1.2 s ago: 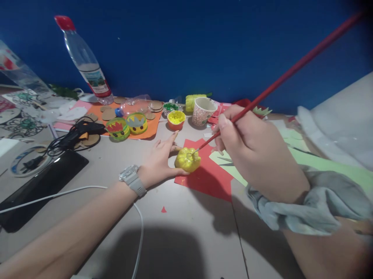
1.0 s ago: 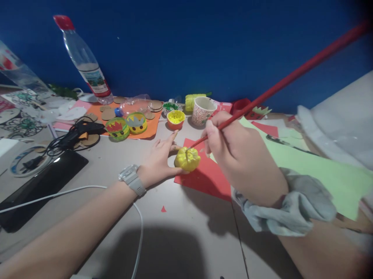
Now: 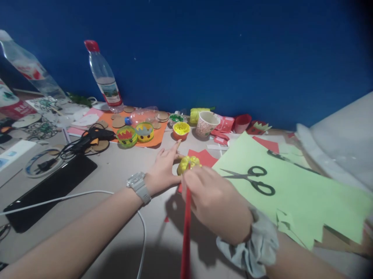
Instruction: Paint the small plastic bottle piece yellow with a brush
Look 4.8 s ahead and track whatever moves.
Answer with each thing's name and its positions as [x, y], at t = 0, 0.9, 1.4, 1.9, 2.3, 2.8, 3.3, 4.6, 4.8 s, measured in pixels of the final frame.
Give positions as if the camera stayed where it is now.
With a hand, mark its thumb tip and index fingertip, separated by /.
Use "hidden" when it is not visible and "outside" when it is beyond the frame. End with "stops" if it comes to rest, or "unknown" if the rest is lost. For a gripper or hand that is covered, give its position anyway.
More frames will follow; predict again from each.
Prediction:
long red paintbrush: [187, 217] [266, 180] [273, 161] [268, 172] [265, 172] [272, 141] [274, 142] [273, 174] [275, 174]
left hand: [187, 176]/[185, 141] [192, 181]/[182, 139] [192, 180]/[182, 139] [193, 181]/[182, 139] [193, 181]/[182, 139] [192, 180]/[183, 139] [192, 181]/[183, 139] [192, 176]/[190, 140] [191, 176]/[190, 141]
right hand: [187, 183]/[185, 187] [235, 173]/[228, 177] [251, 158]/[244, 165] [236, 171]/[235, 177] [239, 165]/[235, 171] [251, 139]/[246, 151] [247, 143]/[244, 155] [248, 171]/[245, 178] [250, 169]/[245, 173]

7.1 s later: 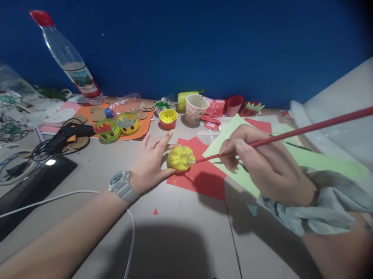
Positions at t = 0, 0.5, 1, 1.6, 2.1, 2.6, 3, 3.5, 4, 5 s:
long red paintbrush: [263, 142] [270, 142] [271, 142] [269, 146] [272, 144] [272, 140] [283, 126] [295, 123] [288, 120] [280, 146]
left hand: [179, 168]/[173, 128] [180, 168]/[173, 129] [180, 168]/[174, 128] [181, 169]/[176, 129] [181, 169]/[176, 129] [180, 169]/[173, 129] [179, 168]/[173, 129] [181, 167]/[170, 127] [181, 167]/[170, 125] [180, 165]/[163, 125]
right hand: [237, 140]/[227, 154] [244, 140]/[233, 154] [245, 139]/[234, 153] [242, 143]/[233, 155] [247, 140]/[238, 156] [247, 137]/[237, 150] [252, 128]/[243, 146] [250, 129]/[241, 145] [250, 122]/[240, 139] [235, 146]/[232, 159]

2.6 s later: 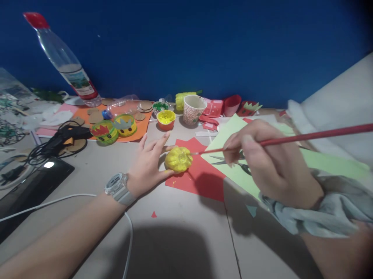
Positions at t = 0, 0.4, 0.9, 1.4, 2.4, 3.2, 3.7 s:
yellow-painted plastic bottle piece: [178, 160] [179, 159] [179, 158] [178, 158] [176, 154] [171, 147] [170, 147]
long red paintbrush: [268, 143] [279, 128] [290, 125] [284, 121] [276, 148] [273, 168] hidden
left hand: [178, 171]/[170, 131] [177, 170]/[170, 130] [179, 169]/[168, 129] [179, 169]/[167, 127] [178, 166]/[160, 127] [171, 153]/[152, 127] [171, 152]/[150, 128]
right hand: [243, 139]/[234, 152] [248, 130]/[240, 148] [246, 131]/[237, 147] [246, 124]/[236, 140] [231, 149]/[228, 162] [250, 159]/[236, 166] unknown

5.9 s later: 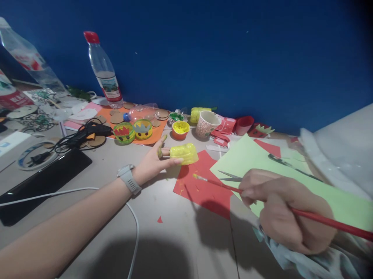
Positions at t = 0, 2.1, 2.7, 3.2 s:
long red paintbrush: [274, 204] [302, 186] [306, 183] [301, 179]
left hand: [182, 159]/[164, 134] [184, 164]/[172, 134] [183, 162]/[170, 135] [183, 162]/[168, 133]
right hand: [263, 194]/[243, 200] [286, 172]/[268, 183] [291, 170]/[276, 181] [298, 168]/[282, 176]

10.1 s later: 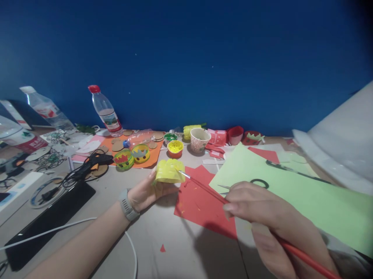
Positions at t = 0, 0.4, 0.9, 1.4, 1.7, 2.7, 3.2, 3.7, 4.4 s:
long red paintbrush: [242, 212] [233, 220] [233, 226] [232, 215] [226, 218] [232, 215] [225, 217] [229, 218] hidden
left hand: [153, 164]/[171, 166] [154, 163]/[170, 163] [158, 166]/[169, 161] [157, 165]/[168, 161] [158, 163]/[167, 157] [159, 164]/[170, 159] [158, 164]/[169, 159] stops
right hand: [244, 221]/[230, 217] [230, 226]/[217, 222] [244, 232]/[225, 232] [238, 222]/[223, 219] [226, 219]/[211, 218] [224, 219]/[222, 235] [232, 223]/[220, 233] [237, 224]/[224, 231] unknown

